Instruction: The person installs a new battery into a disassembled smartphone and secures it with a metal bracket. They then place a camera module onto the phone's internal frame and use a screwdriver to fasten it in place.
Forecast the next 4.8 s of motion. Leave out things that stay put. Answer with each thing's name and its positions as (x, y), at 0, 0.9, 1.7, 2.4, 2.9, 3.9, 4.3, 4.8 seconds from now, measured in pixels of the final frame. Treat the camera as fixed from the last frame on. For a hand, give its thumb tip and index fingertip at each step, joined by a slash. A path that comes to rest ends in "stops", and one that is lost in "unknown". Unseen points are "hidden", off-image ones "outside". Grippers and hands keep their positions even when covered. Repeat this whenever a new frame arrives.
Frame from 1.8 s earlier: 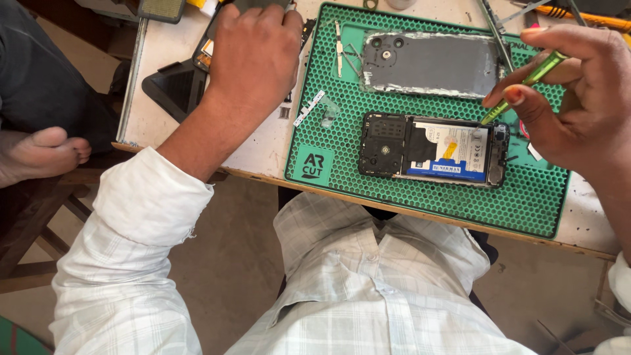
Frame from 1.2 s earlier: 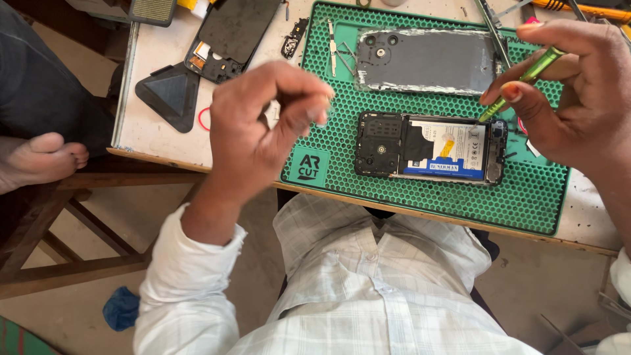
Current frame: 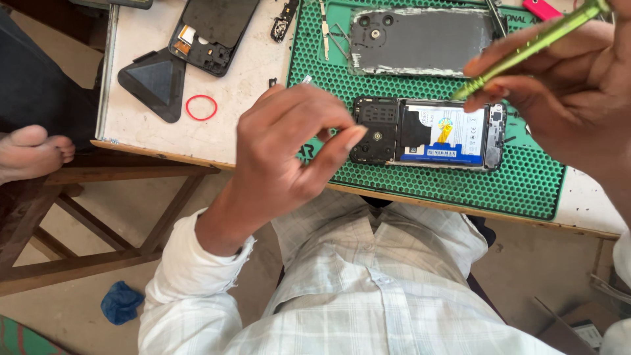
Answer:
green precision screwdriver: (528, 51) (472, 73) (444, 89) (454, 40) (442, 30) (423, 84) (442, 65) (438, 67)
left hand: (358, 128)/(343, 127) (391, 105)/(385, 96) (395, 101)/(386, 94) (389, 134)/(394, 93) (392, 128)/(391, 81) (391, 128)/(401, 87) (392, 128)/(396, 88) (391, 129)/(395, 88)
right hand: (500, 74)/outside (436, 101)/outside (422, 99)/(461, 42) (441, 60)/outside (441, 42)/outside (423, 105)/(430, 51) (411, 91)/(436, 27) (419, 97)/(420, 58)

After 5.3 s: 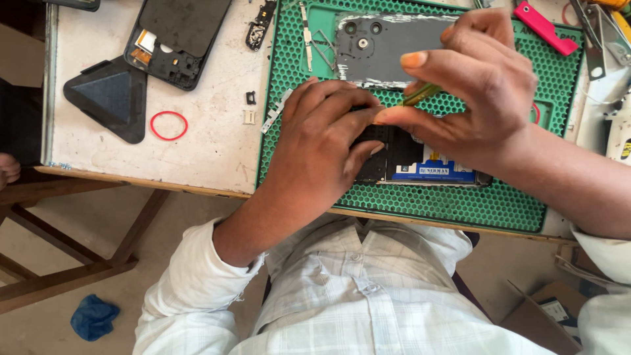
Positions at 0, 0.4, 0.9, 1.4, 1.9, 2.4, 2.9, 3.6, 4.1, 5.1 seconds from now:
green precision screwdriver: (422, 95) (415, 94) (414, 97) (418, 90) (411, 102) (411, 100) (412, 98) (422, 81) (319, 48) (315, 42)
clear plastic film scrap: hidden hidden hidden (252, 185) hidden hidden hidden (161, 120) stops
left hand: (377, 150)/(378, 111) (372, 143)/(372, 109) (387, 150)/(375, 132) (250, 130)/(236, 125) (201, 143)/(195, 140) (224, 113)/(200, 97) (221, 53)/(217, 36) (276, 116)/(274, 104) (263, 103)/(257, 93) (274, 109)/(266, 96)
right hand: (377, 118)/(406, 55) (394, 117)/(399, 66) (392, 116)/(402, 70) (396, 114)/(412, 63) (400, 120)/(390, 76) (397, 121)/(393, 70) (398, 120)/(396, 69) (399, 110)/(418, 37) (311, 82)/(321, 7) (303, 79)/(322, 12)

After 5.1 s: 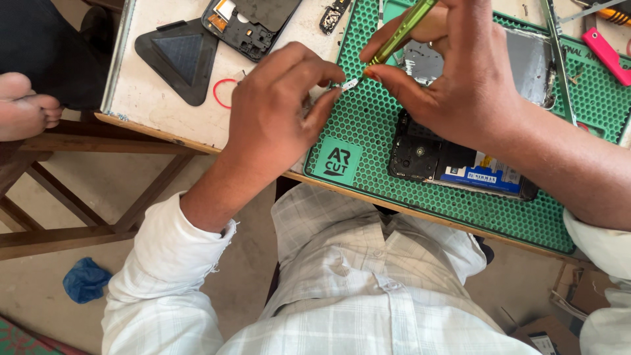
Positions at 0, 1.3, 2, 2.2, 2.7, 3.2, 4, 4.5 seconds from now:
green precision screwdriver: (402, 32) outside outside outside (577, 144) (512, 160) (465, 172) (448, 178)
left hand: (339, 92)/(336, 78) (347, 92)/(344, 88) (352, 79)/(343, 69) (373, 99)/(358, 90) (427, 165)/(428, 152) (440, 167)/(426, 154) (416, 159)/(400, 147) (383, 186)/(401, 167)
right hand: (376, 67)/(423, 3) outside (627, 77)/(610, 63) (598, 80)/(595, 71) (519, 159)/outside (462, 176)/(548, 114) (436, 175)/(491, 141) (426, 184)/(464, 151)

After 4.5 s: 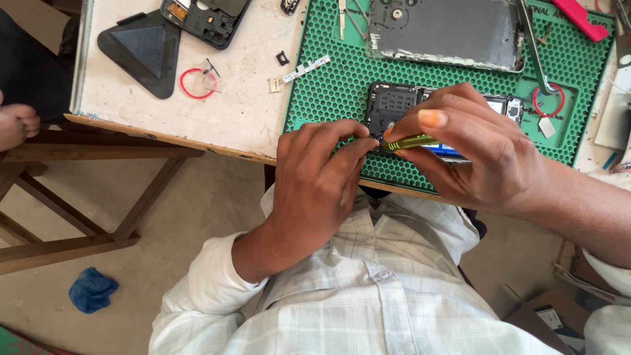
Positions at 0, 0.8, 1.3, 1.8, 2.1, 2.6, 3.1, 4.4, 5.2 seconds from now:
green precision screwdriver: (410, 142) (389, 142) (408, 120) (387, 143) hidden hidden hidden hidden hidden
left hand: (357, 162)/(371, 140) (354, 161)/(363, 138) (380, 182)/(386, 160) (371, 168)/(381, 155) (366, 168)/(376, 155) (368, 166)/(371, 155) (367, 164)/(374, 152) outside outside
right hand: (396, 155)/(412, 104) (382, 152)/(393, 112) (386, 137)/(408, 75) (372, 152)/(377, 114) (362, 160)/(363, 130) (372, 167)/(359, 143) (377, 158)/(359, 141) (371, 158)/(377, 138) (369, 163)/(365, 151)

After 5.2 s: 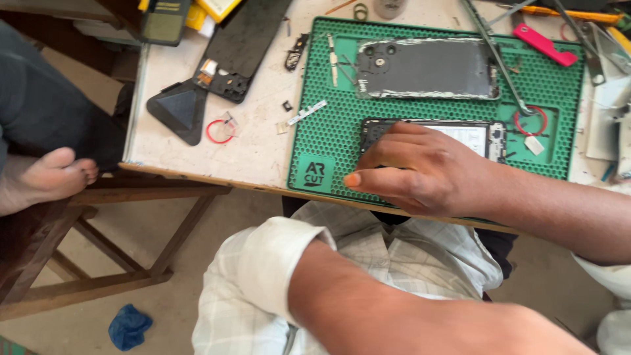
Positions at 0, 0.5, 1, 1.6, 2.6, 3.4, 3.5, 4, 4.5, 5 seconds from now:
green precision screwdriver: hidden hidden (479, 116) (525, 82) (486, 99) (490, 121) (490, 122) stops
small black phone module with foil patch: (296, 51) (296, 51) (295, 44) (288, 51) (401, 122) (429, 137) (429, 138) stops
left hand: outside (263, 16)/outside (296, 63)/(280, 48) (283, 63)/(276, 41) (396, 133)/(401, 105) (428, 155)/(427, 118) (428, 156)/(427, 119) (424, 155)/(425, 123) (426, 157)/(423, 124) (421, 156)/(410, 134)
right hand: (366, 188)/(354, 178) (388, 196)/(366, 182) (458, 126)/(473, 68) (492, 95)/(540, 35) (464, 115)/(450, 86) (449, 147)/(447, 126) (450, 147)/(447, 127) (447, 155)/(445, 129) stops

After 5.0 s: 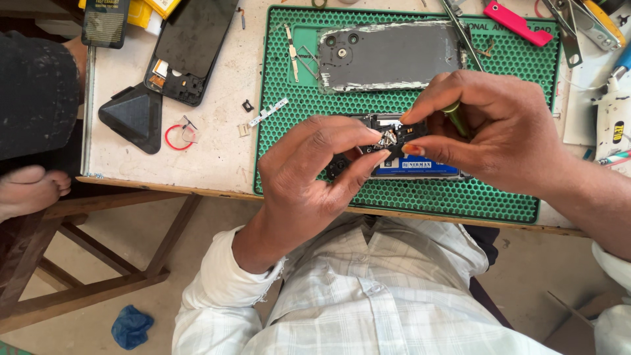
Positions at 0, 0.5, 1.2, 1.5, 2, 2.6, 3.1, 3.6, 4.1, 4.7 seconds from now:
green precision screwdriver: (456, 118) (455, 119) (472, 141) (479, 151) (481, 151) (525, 135) (568, 120) (519, 148) (510, 143) (508, 155)
small black phone module with foil patch: (394, 138) (394, 138) (401, 151) (404, 158) (403, 156) (407, 151) (397, 141) (397, 132) (407, 129) (402, 144)
left hand: (385, 155)/(369, 133) (386, 154)/(367, 132) (374, 154)/(373, 135) (372, 156)/(377, 140) (377, 162)/(378, 141) (393, 164)/(395, 146) (379, 154)/(373, 131) (376, 145)/(369, 132) (392, 153)/(380, 118) (396, 160)/(384, 122)
right hand: (415, 150)/(411, 122) (417, 155)/(411, 122) (417, 139)/(430, 137) (415, 157)/(424, 155) (415, 155)/(426, 153) (415, 146)/(430, 145) (474, 138)/(505, 90) (445, 145)/(454, 110) (427, 140)/(430, 108) (423, 157)/(430, 125)

